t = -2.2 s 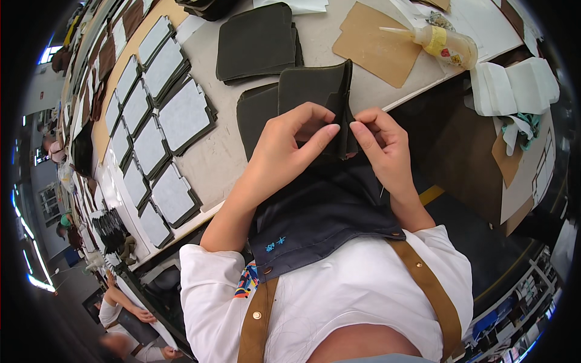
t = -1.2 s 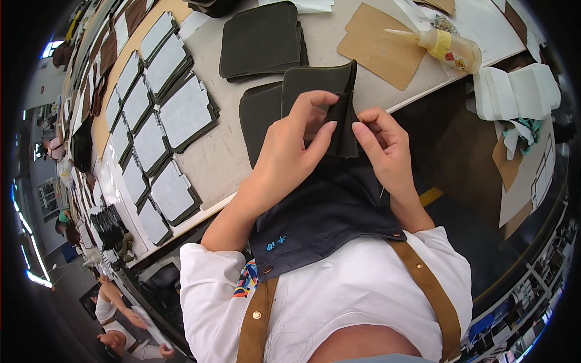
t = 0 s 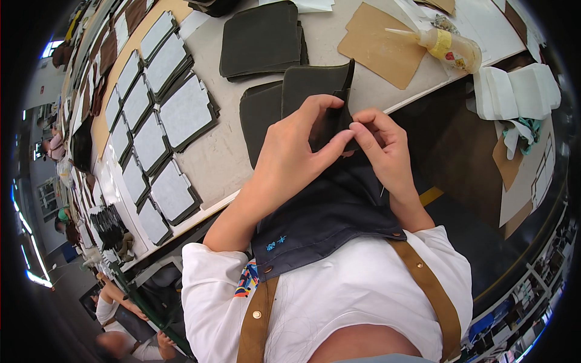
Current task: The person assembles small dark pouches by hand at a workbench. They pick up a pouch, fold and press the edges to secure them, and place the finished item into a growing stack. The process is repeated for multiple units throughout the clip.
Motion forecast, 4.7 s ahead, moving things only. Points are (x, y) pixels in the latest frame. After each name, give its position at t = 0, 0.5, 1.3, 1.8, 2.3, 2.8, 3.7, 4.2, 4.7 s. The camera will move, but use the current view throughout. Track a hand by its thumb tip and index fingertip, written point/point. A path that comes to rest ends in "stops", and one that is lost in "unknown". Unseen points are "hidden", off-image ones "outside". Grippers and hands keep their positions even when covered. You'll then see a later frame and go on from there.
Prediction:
left hand: (338, 133)/(333, 105) (332, 125)/(332, 111) (336, 129)/(331, 124) (335, 130)/(330, 118) (321, 122)/(328, 108) (334, 123)/(322, 109) outside outside outside
right hand: (354, 124)/(348, 126) (345, 129)/(346, 130) (342, 132)/(347, 131) (342, 133)/(346, 130) (344, 131)/(350, 134) (330, 144)/(333, 132) (356, 126)/(363, 90) (353, 131)/(358, 94) (349, 135)/(356, 98)

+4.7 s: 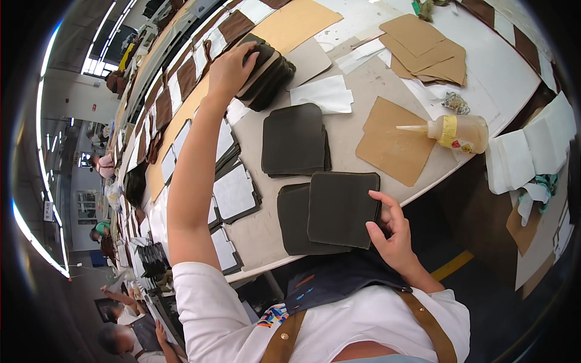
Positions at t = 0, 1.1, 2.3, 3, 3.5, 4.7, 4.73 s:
stack of dark leather panels: (344, 209) (344, 209) (343, 209) (365, 189) (347, 208) (323, 220) (317, 222)
dark leather panel: (254, 48) (249, 46) (245, 60) (329, 216) (339, 202) hidden hidden
left hand: (256, 54)/(255, 42) (263, 57)/(256, 52) (234, 47)/(227, 45) (329, 162)/(336, 158) (357, 168)/(359, 167) (300, 197)/(303, 168) (292, 198)/(305, 172)
right hand: (365, 226)/(372, 192) (365, 225)/(370, 193) (365, 223)/(370, 192) (376, 219)/(382, 183) (380, 218)/(386, 182) (333, 219)/(331, 160) (327, 225)/(325, 162)

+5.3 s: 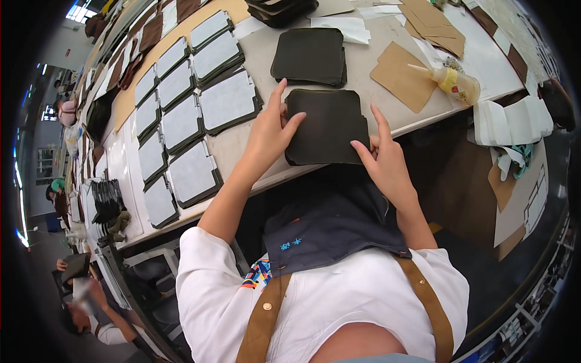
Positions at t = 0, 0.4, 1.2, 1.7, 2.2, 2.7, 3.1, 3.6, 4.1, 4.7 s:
stack of dark leather panels: (326, 126) (324, 125) (321, 127) (324, 129) (326, 128) (330, 134) (335, 132) (326, 130) (324, 108) (319, 107)
left hand: (303, 117)/(285, 87) (306, 109)/(296, 72) (327, 93)/(317, 63) (280, 119)/(277, 101) (286, 116)/(293, 112) (300, 129)/(299, 116) (309, 137)/(288, 98) (314, 133)/(268, 86) (306, 112)/(287, 96) (276, 92)/(287, 87)
right hand: (355, 143)/(374, 103) (356, 136)/(364, 103) (338, 126)/(338, 88) (379, 149)/(376, 141) (360, 155)/(365, 136) (364, 163)/(373, 139) (362, 158)/(376, 131) (333, 138)/(347, 100) (335, 126)/(351, 100) (328, 113)/(341, 91)

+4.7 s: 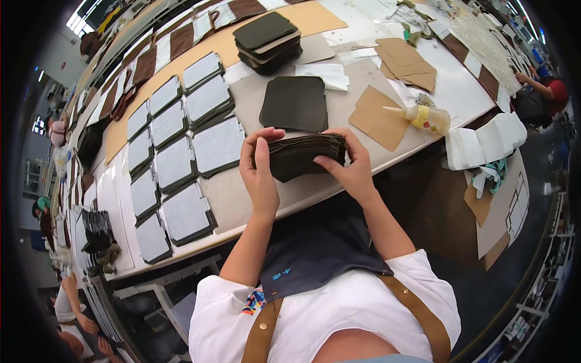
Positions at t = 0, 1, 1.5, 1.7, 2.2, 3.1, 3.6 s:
stack of dark leather panels: (305, 154) (309, 170) (311, 170) (312, 171) (315, 170) (309, 166) (306, 165)
brown cardboard sheet: (398, 54) (398, 54) (398, 54) (402, 54) (400, 24) (299, 121) (329, 118)
left hand: (268, 141)/(277, 136) (303, 182)/(300, 164) (306, 183)/(304, 167) (306, 183)/(305, 167) (307, 180)/(306, 164) (302, 178)/(300, 167) (302, 176)/(296, 149)
right hand: (313, 159)/(324, 138) (321, 182)/(317, 159) (398, 67)/(406, 64) (402, 72)/(406, 74) (425, 48)/(423, 45) (357, 134)/(344, 126) (370, 85)/(359, 79)

